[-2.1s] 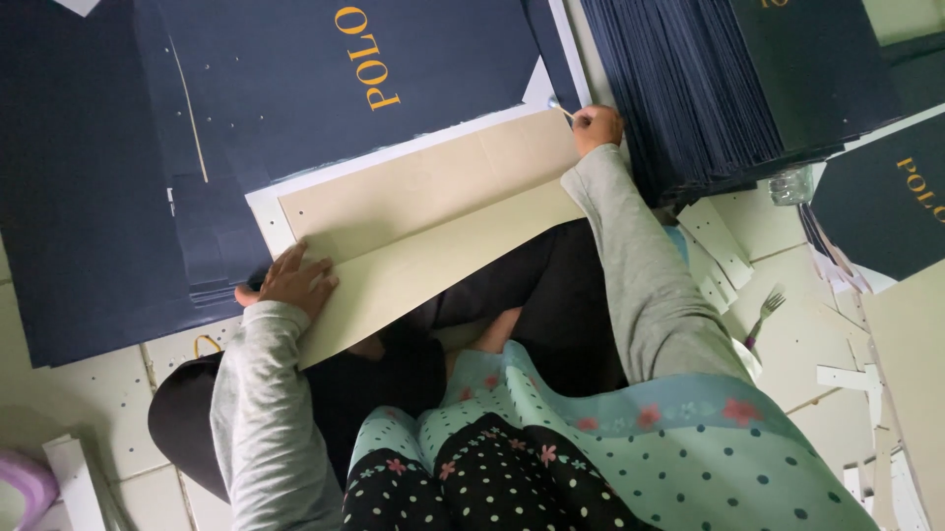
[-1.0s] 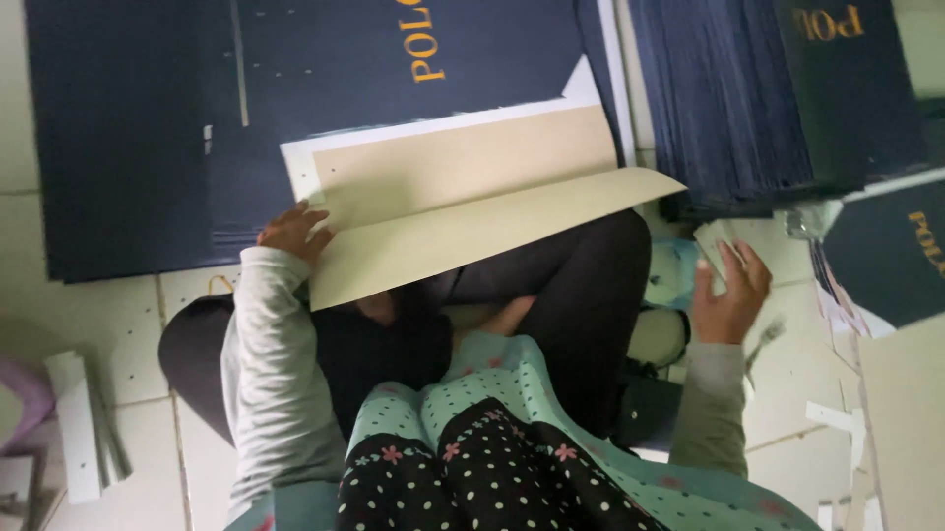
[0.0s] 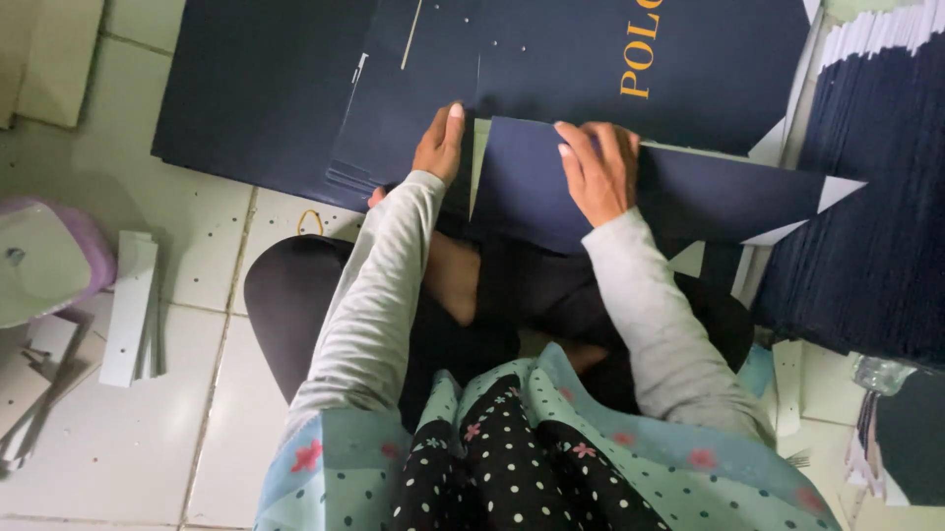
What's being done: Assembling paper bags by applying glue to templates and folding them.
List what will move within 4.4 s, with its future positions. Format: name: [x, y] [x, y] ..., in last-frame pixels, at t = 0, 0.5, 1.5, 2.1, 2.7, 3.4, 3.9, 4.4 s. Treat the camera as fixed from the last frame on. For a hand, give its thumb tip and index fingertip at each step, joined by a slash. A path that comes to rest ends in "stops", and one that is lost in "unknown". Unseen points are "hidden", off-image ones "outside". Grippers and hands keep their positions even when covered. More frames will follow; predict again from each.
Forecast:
left hand: [457, 112]/[459, 105] [463, 111]/[467, 100] [463, 119]/[462, 101] [459, 116]/[462, 104] [460, 116]/[462, 103] [461, 122]/[463, 107] [473, 162]/[485, 120] [490, 183]/[494, 146]
right hand: [559, 145]/[556, 125] [537, 129]/[529, 123] [570, 182]/[572, 180] [518, 138]/[535, 142] stops

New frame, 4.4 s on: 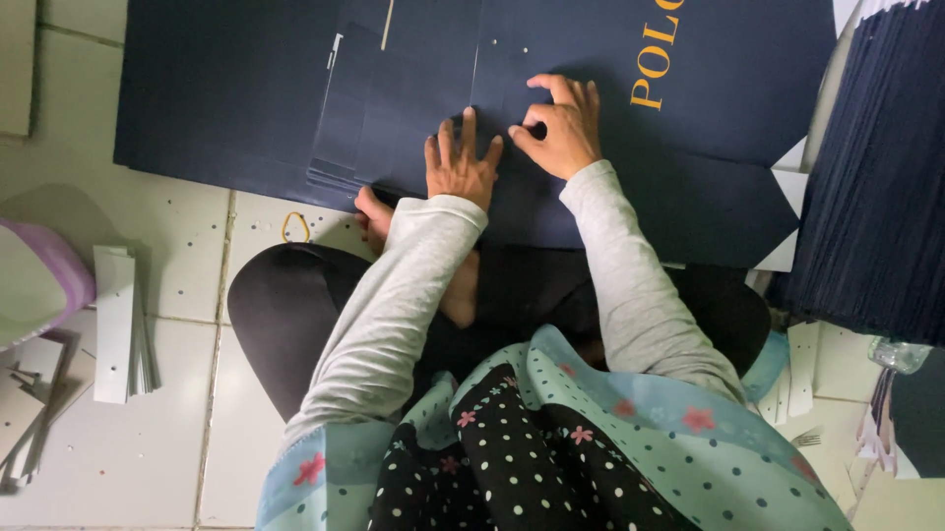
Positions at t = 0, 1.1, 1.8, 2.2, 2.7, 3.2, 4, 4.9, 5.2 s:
navy POLO paper bag: [639, 103] [642, 106] [629, 109] [593, 98] [563, 87] [566, 86] [550, 87] stops
left hand: [490, 178]/[495, 139] [488, 178]/[494, 137] [566, 178]/[561, 147] [515, 169]/[491, 121] [486, 157]/[466, 109] [506, 164]/[465, 109] [572, 175]/[551, 119] stops
right hand: [514, 131]/[535, 140] [580, 137]/[598, 141] [569, 137]/[586, 137] [529, 126]/[546, 126] [559, 122]/[574, 127] [581, 130]/[597, 132] [565, 129]/[583, 131] [643, 136]/[660, 140] [644, 131]/[660, 137]

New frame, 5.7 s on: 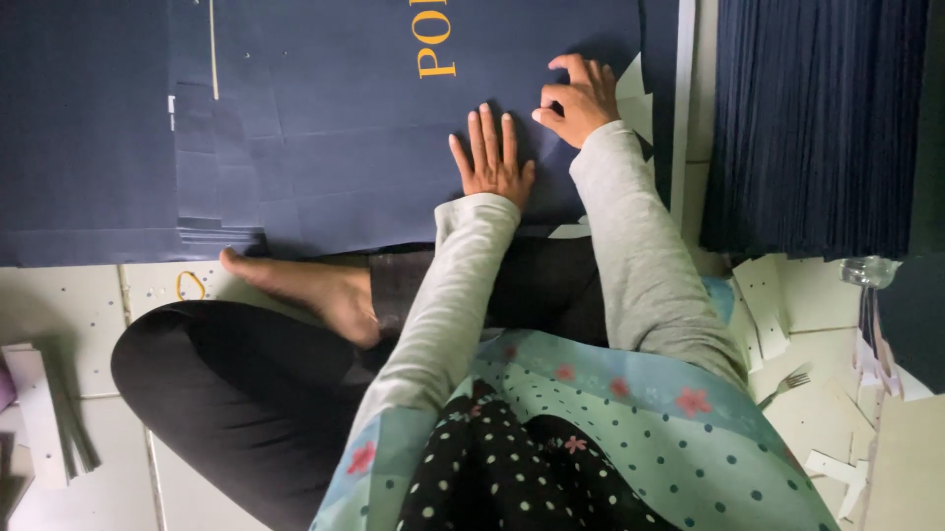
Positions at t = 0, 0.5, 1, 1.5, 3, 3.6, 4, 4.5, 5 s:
navy POLO paper bag: [431, 89] [426, 89] [421, 92] [419, 93] [431, 79] [422, 78] [414, 61] [406, 68] [416, 61]
left hand: [529, 167]/[503, 114] [530, 165]/[498, 114] [525, 167]/[509, 114] [541, 167]/[520, 116] [328, 161]/[285, 122] [313, 153]/[272, 115] [283, 103]/[240, 61] [389, 132]/[353, 88] [299, 130]/[246, 94]
right hand: [540, 115]/[555, 114] [596, 114]/[609, 111] [592, 114]/[604, 108] [604, 120]/[613, 113] [529, 136]/[564, 108] [478, 155]/[495, 117] [532, 116]/[554, 79] [435, 178]/[421, 132] [611, 191]/[603, 154]

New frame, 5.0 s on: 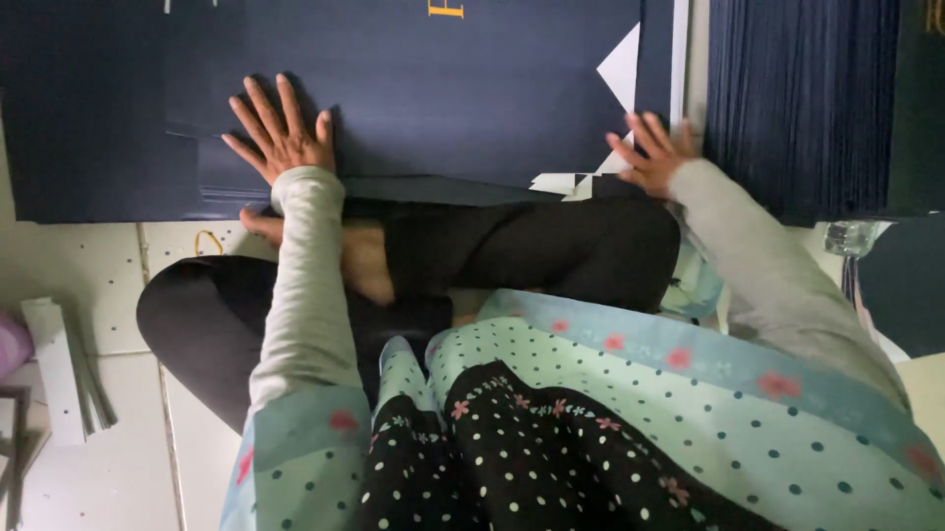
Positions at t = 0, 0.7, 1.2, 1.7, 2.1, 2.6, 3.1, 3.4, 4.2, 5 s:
navy POLO paper bag: [440, 44] [457, 62] [533, 107] outside [415, 51] [412, 85] [411, 88] [403, 84] [412, 72] [552, 69]
left hand: [329, 111]/[279, 76] [422, 179]/[424, 166] [410, 158]/[419, 151] [318, 104]/[306, 105] [328, 187]/[310, 177] [423, 244]/[420, 187] [484, 223]/[472, 162] [492, 210]/[477, 155] [446, 141]/[454, 143] [427, 156]/[400, 110]
right hand: [622, 172]/[613, 137] [550, 186]/[544, 154] [627, 98]/[599, 97] [624, 64]/[612, 56] [571, 113]/[583, 89] [550, 130]/[558, 112] [553, 123]/[560, 106] [548, 121]/[554, 103] [493, 170]/[497, 152] outside

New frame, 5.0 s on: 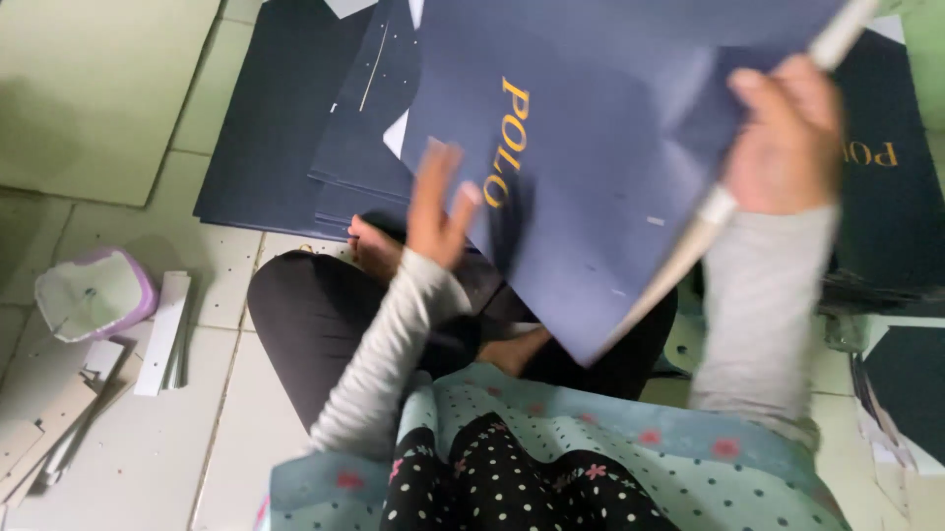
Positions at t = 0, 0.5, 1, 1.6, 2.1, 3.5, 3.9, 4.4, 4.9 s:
navy POLO paper bag: [591, 133] [567, 138] [526, 131] [482, 124] [488, 119] [494, 127] [498, 123] [500, 102] [494, 120]
left hand: [472, 194]/[454, 154] [278, 56]/[285, 61] unknown

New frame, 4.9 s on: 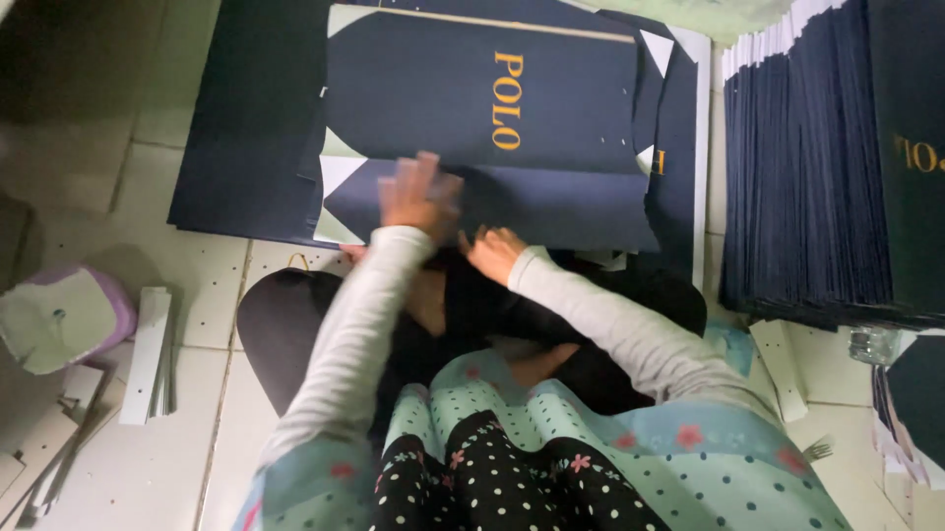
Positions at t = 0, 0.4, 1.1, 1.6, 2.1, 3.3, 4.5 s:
navy POLO paper bag: [487, 133] [472, 139] [479, 142] [487, 146] [466, 146] [458, 132] [542, 123]
left hand: [431, 211]/[440, 179] [473, 196]/[466, 160] [478, 204]/[463, 159] [468, 204]/[455, 170] [467, 201]/[451, 160] [315, 187]/[276, 175] [332, 95]/[326, 99]
right hand: [477, 245]/[464, 242] [468, 233]/[472, 225] [443, 44]/[452, 9] [313, 12]/outside [487, 41]/[496, 3] [594, 170]/[603, 171] [722, 165]/[710, 168]

